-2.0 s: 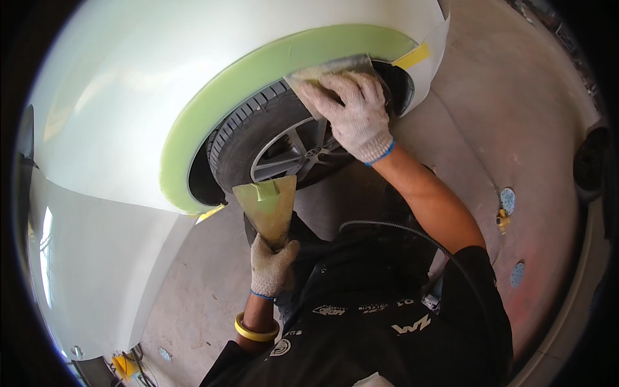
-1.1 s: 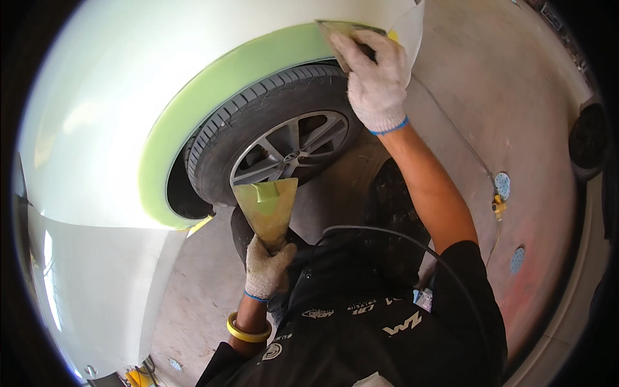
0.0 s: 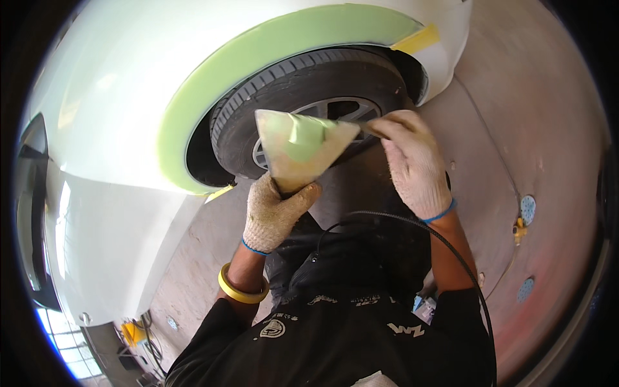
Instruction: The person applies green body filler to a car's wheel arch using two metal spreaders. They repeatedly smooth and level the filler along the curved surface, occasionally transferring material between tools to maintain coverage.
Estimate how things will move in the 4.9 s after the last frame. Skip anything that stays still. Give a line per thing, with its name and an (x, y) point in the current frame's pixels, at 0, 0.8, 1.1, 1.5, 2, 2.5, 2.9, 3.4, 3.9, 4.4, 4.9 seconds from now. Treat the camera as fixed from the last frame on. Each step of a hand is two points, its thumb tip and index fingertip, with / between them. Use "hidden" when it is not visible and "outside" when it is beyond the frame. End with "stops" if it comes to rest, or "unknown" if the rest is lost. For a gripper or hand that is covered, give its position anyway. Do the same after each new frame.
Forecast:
rectangular metal spreader: (372, 129) (310, 71) (279, 56) (260, 73) (244, 102) (212, 157) (299, 144) (291, 149) (212, 123) (243, 102) (228, 133)
triangular putty knife with handle: (300, 147) (305, 187) (316, 188) (313, 188) (300, 193) (253, 195) (264, 172) (314, 181) (321, 189) stops
left hand: (317, 190)/(310, 177) (313, 227)/(312, 215) (318, 228)/(317, 214) (317, 229)/(319, 215) (308, 231)/(310, 218) (282, 221)/(279, 211) (282, 204)/(277, 194) (322, 217)/(309, 187) (335, 218)/(333, 197) stops
right hand: (386, 137)/(376, 115) (319, 86)/(285, 80) (290, 79)/(254, 77) (269, 96)/(238, 94) (252, 121)/(224, 125) (236, 164)/(215, 154) (317, 148)/(306, 138) (297, 147)/(291, 122) (236, 135)/(209, 140) (264, 108)/(236, 119) (244, 142)/(219, 144)

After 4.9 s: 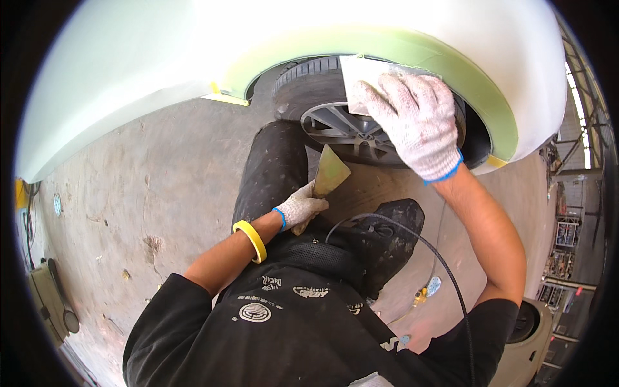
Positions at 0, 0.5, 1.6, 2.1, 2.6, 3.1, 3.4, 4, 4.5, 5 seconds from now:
rectangular metal spreader: (382, 85) (327, 75) (288, 69) (411, 143) (422, 171) (417, 162) (430, 173) (435, 196) (468, 191) (482, 163)
triangular putty knife with handle: (329, 172) (329, 170) (331, 166) (326, 164) (364, 148) (364, 141) (370, 144) (363, 134) (352, 129) hidden
left hand: (327, 206)/(331, 188) (329, 204)/(332, 187) (332, 201)/(334, 185) (328, 198)/(322, 193) (355, 186)/(352, 165) (357, 183)/(357, 167) (356, 185)/(359, 167) (353, 181)/(352, 164) (351, 157)/(356, 134) unknown
right hand: (381, 105)/(364, 82) (330, 101)/(309, 79) (288, 91)/(271, 74) (417, 159)/(422, 132) (429, 182)/(428, 169) (418, 186)/(428, 169) (426, 192)/(436, 176) (436, 205)/(443, 191) (474, 199)/(476, 182) (480, 171)/(484, 160)

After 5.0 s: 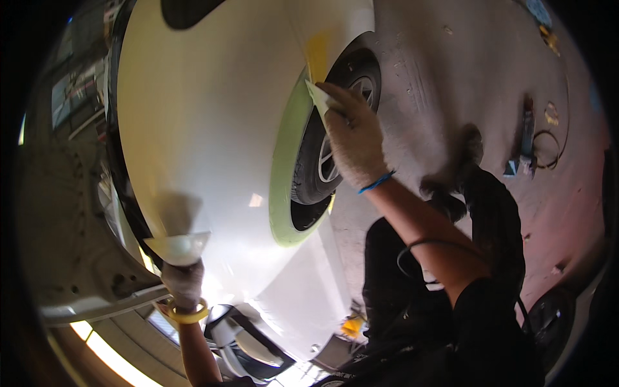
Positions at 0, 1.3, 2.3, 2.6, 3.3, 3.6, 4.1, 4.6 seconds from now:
rectangular metal spreader: (324, 103) (293, 106) (307, 91) (307, 92) (305, 91) (301, 96) (283, 146) (274, 195)
triangular putty knife with handle: (179, 249) (187, 273) (186, 273) (187, 276) (188, 276) (188, 277) (186, 275) (177, 268)
left hand: (191, 255)/(176, 248) (197, 260)/(186, 274) (193, 261)/(185, 271) (193, 263)/(185, 275) (192, 263)/(184, 274) (191, 264)/(184, 276) (191, 263)/(185, 274) (187, 259)/(174, 251)
right hand: (335, 112)/(319, 89) (295, 142)/(290, 99) (320, 126)/(316, 92) (314, 113)/(311, 83) (314, 110)/(307, 82) (309, 126)/(305, 80) (289, 153)/(279, 124) (273, 193)/(264, 180)

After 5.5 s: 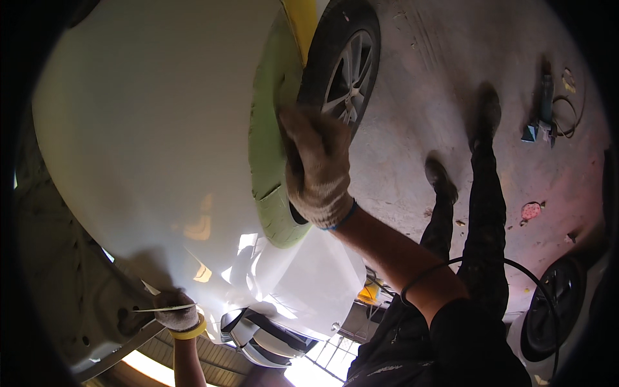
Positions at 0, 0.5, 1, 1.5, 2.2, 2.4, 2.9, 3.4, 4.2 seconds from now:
rectangular metal spreader: (289, 143) (300, 74) (308, 77) (292, 65) (272, 99) (312, 77) (295, 46) (289, 58) (273, 205)
triangular putty knife with handle: (164, 309) (166, 306) (164, 305) (166, 307) (166, 306) (167, 306) (169, 308) (169, 310) (149, 302)
left hand: (175, 290)/(175, 295) (174, 288)/(172, 292) (174, 288)/(172, 293) (176, 289)/(177, 295) (176, 289)/(177, 292) (177, 288)/(177, 292) (176, 291)/(179, 294) (179, 290)/(179, 297) (170, 292)/(156, 286)
right hand: (298, 142)/(288, 112) (330, 105)/(301, 63) (326, 104)/(306, 56) (307, 90)/(298, 41) (293, 115)/(278, 65) (320, 94)/(305, 51) (309, 69)/(301, 27) (302, 84)/(293, 32) (276, 199)/(254, 192)

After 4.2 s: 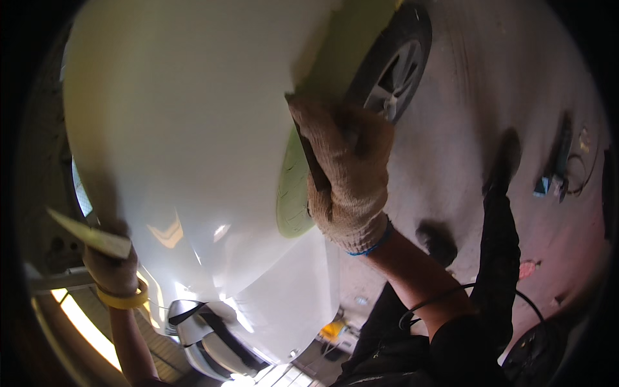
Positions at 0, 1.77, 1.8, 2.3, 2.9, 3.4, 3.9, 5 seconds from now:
rectangular metal spreader: (306, 140) (339, 198) (341, 196) (352, 178) (399, 223) (422, 354) (422, 279) (476, 84)
triangular putty knife with handle: (95, 235) hidden hidden hidden hidden (389, 226) (375, 220) (221, 249)
left hand: (123, 236)/(110, 221) (378, 254)/(372, 244) (378, 253)/(372, 243) (378, 250)/(372, 241) (161, 261)/(144, 244) (410, 254)/(405, 226) (397, 242)/(387, 223) (246, 243)/(239, 244)
right hand: (307, 142)/(296, 103) (333, 199)/(325, 208) (335, 198)/(327, 207) (355, 185)/(344, 191) (410, 228)/(392, 221) (426, 362)/(434, 378) (447, 288)/(415, 286) (492, 81)/(480, 36)

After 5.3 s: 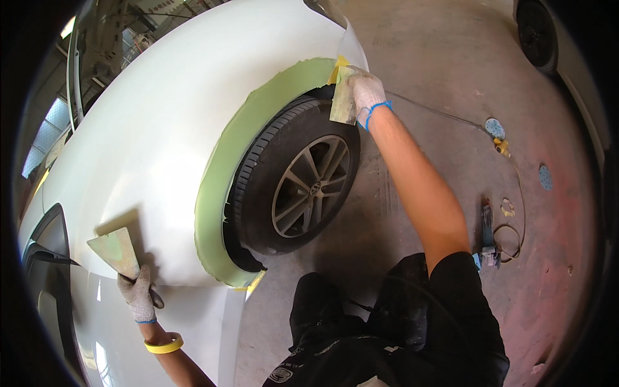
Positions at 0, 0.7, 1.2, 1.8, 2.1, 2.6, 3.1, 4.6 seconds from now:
rectangular metal spreader: (346, 95) (345, 88) (302, 91) (347, 85) (349, 84) (343, 85) (292, 97) (332, 67)
triangular putty knife with handle: (116, 252) (121, 266) (122, 269) stops
left hand: (141, 266)/(134, 262) (146, 280)/(137, 270) (148, 282)/(137, 272) stops
right hand: (348, 81)/(344, 69) (344, 66)/(340, 64) (307, 100)/(304, 74) (348, 69)/(347, 65) (352, 70)/(352, 71) (338, 65)/(340, 59) (297, 107)/(290, 77) (324, 75)/(333, 57)

